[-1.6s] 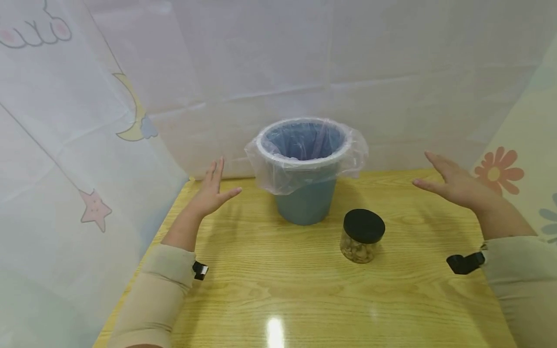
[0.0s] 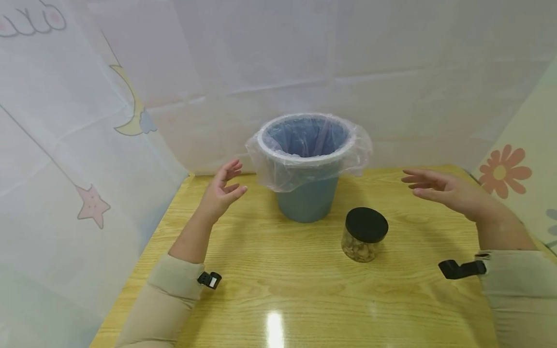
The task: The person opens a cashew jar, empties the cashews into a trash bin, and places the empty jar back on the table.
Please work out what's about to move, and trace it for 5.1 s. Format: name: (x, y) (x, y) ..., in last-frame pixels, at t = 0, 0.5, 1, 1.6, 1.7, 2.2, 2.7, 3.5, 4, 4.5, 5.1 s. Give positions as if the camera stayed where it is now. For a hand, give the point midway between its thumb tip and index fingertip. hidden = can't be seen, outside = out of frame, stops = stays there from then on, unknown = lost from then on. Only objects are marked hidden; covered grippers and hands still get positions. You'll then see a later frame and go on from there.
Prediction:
left hand: (248, 173) (259, 178) (269, 179) (287, 184) (288, 185) (297, 187) (307, 188) (332, 201) (344, 205) (348, 204) (350, 209)
right hand: (417, 182) (413, 186) (409, 191) (407, 193) (407, 193) (403, 196) (401, 199) (397, 203) (395, 207) (394, 209) (389, 211)

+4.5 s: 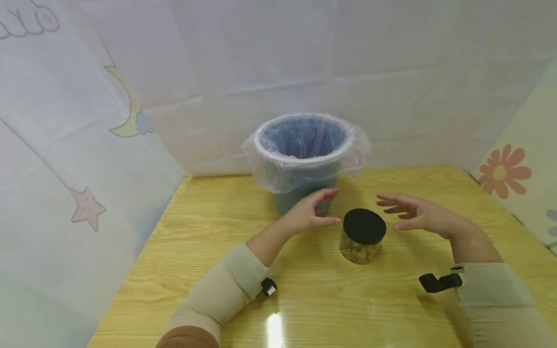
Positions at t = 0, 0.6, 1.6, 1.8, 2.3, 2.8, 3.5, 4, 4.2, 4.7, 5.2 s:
clear cashew jar: (360, 246) (360, 246) (360, 246) (360, 246) (360, 246) (360, 246) (360, 247) (358, 245) (357, 246) (352, 243) (349, 242)
black jar lid: (365, 226) (365, 226) (365, 226) (365, 226) (365, 226) (365, 226) (364, 226) (362, 224) (361, 223) (356, 220) (353, 217)
left hand: (346, 206) (348, 210) (355, 215) (356, 217) (360, 222) (362, 224) (365, 227) (363, 225) (361, 224) (356, 221) (353, 218)
right hand: (393, 211) (388, 213) (384, 218) (385, 219) (381, 221) (379, 224) (376, 229) (374, 227) (372, 226) (367, 224) (365, 221)

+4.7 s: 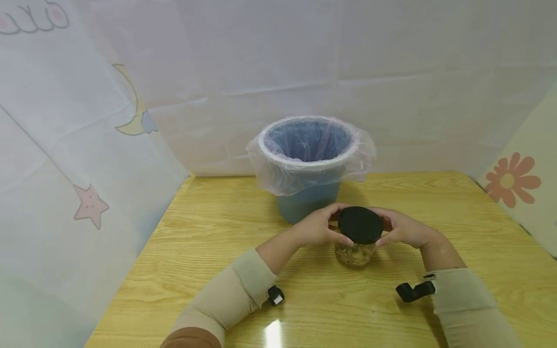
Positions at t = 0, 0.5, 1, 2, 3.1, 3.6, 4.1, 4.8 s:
clear cashew jar: (356, 248) (353, 247) (350, 246) (347, 244) (348, 239) (347, 237) stops
black jar lid: (360, 225) (357, 222) (355, 220) (351, 216) (351, 213) (349, 210) stops
left hand: (360, 226) (357, 223) (352, 222) (348, 220) (348, 216) (346, 213) stops
right hand: (371, 229) (369, 227) (367, 224) (365, 219) (360, 223) (357, 222) stops

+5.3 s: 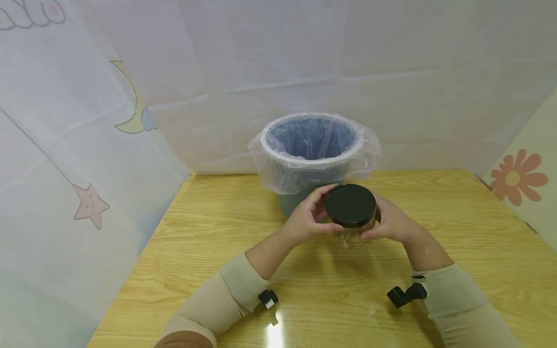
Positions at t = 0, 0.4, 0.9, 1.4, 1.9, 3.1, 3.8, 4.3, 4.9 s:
black jar lid: (350, 205) (348, 209) (348, 212) (344, 214) (343, 215) (340, 211) (338, 205) (336, 204) (340, 206)
left hand: (346, 206) (345, 206) (345, 209) (349, 212) (347, 216) (348, 208) (345, 202) (339, 203) (330, 205)

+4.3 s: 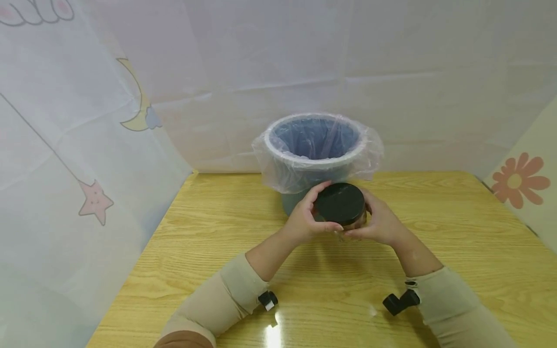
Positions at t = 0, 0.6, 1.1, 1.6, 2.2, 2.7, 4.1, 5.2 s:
clear cashew jar: (346, 229) (346, 232) (345, 240) (345, 242) (344, 243) (344, 238) (345, 230) (345, 232)
black jar lid: (339, 204) (343, 206) (340, 215) (339, 216) (338, 217) (338, 213) (340, 205) (340, 206)
right hand: (351, 212) (353, 214) (351, 223) (349, 224) (349, 224) (349, 221) (350, 214) (351, 216)

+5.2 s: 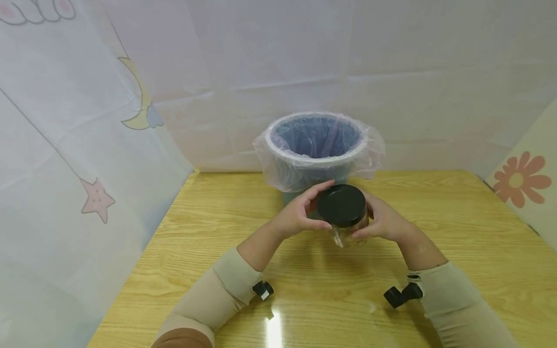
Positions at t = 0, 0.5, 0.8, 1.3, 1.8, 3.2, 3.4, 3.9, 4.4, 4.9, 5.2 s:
clear cashew jar: (346, 231) (347, 237) (347, 240) (346, 239) (348, 235) (349, 232) (350, 235) (352, 240) (353, 245) stops
black jar lid: (341, 205) (343, 211) (342, 214) (341, 213) (344, 208) (345, 207) (347, 209) (347, 214) (347, 219) stops
left hand: (338, 204) (338, 203) (339, 207) (342, 207) (348, 207) (339, 206) (339, 208) (342, 211) (342, 214) (344, 218) (345, 218)
right hand: (352, 214) (354, 219) (353, 221) (352, 219) (353, 218) (357, 215) (358, 217) (359, 221) (360, 226) stops

